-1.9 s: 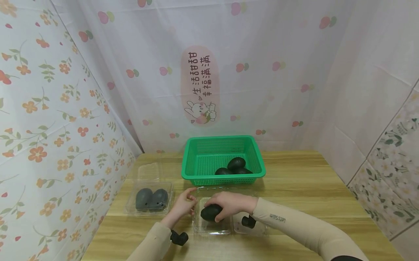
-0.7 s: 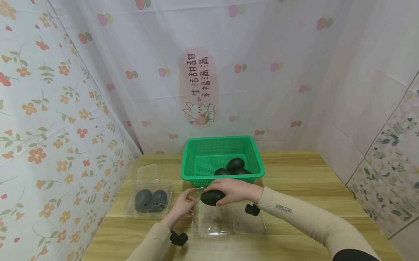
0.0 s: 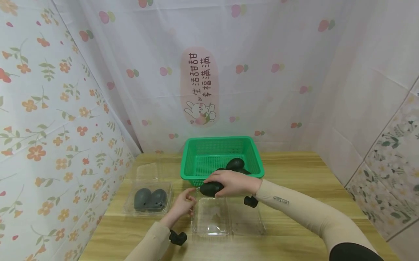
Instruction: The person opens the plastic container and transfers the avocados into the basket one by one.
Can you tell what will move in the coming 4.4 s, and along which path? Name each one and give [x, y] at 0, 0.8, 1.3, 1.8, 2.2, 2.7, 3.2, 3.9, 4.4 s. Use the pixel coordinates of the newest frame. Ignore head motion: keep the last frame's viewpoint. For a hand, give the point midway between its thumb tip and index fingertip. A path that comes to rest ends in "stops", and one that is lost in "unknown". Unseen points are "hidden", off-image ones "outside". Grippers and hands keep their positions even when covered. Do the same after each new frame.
dark avocado: [211, 189] [210, 175] [208, 171] [207, 167] [205, 164] [206, 163] [206, 163] [207, 167] [207, 169]
right hand: [211, 190] [210, 178] [207, 172] [206, 168] [204, 165] [205, 163] [205, 164] [205, 167] [205, 169]

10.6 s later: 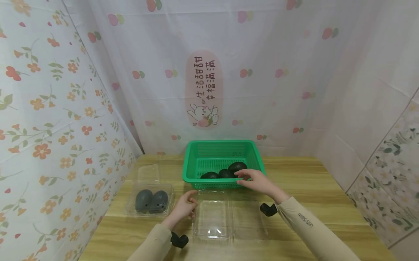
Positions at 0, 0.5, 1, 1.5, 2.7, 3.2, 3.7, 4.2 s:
clear plastic clamshell container: [230, 219] [230, 219] [231, 220] [238, 221] [248, 221] [257, 220] [269, 217] [285, 215]
left hand: [200, 198] [199, 198] [201, 199] [205, 200] [176, 192] [165, 193] [165, 196] unknown
right hand: [238, 179] [239, 200] [235, 205] [237, 206] [248, 206] [257, 206] [269, 205] [285, 203]

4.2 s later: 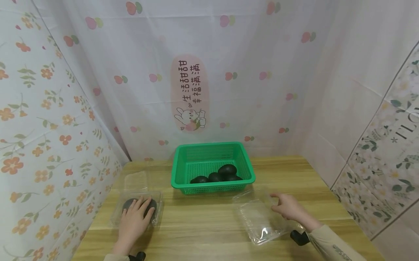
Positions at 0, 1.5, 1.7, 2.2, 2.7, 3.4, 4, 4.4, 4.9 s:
clear plastic clamshell container: [274, 215] [291, 182] stops
clear plastic container with two avocados: [138, 210] [138, 210] [138, 210] [138, 210] [138, 210] [139, 209] [150, 211] [160, 211] [172, 214]
right hand: [274, 202] [295, 172] [294, 171] [294, 172] [294, 175] [288, 169] [228, 198] [203, 212] [186, 217]

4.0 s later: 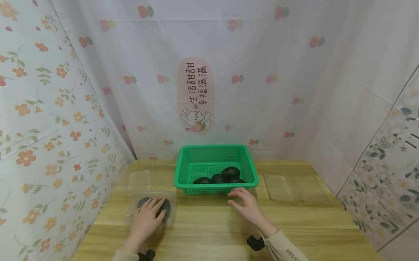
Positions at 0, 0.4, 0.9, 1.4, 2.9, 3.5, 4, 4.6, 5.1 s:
clear plastic container with two avocados: [153, 209] [163, 210] [174, 213] [179, 213] [212, 214] stops
left hand: [166, 205] [179, 208] [189, 211] [191, 212] [200, 215] [204, 215] stops
right hand: [231, 200] [205, 213] [188, 217] [193, 218] [231, 220] [218, 223] [210, 224] stops

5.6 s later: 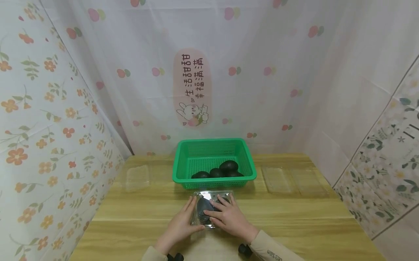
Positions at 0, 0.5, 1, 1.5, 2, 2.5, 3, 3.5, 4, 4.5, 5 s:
right hand: [208, 216] [209, 215] [210, 212] [211, 209] [211, 209] [212, 207] [210, 207] [210, 203] [213, 198] [215, 191] [219, 188]

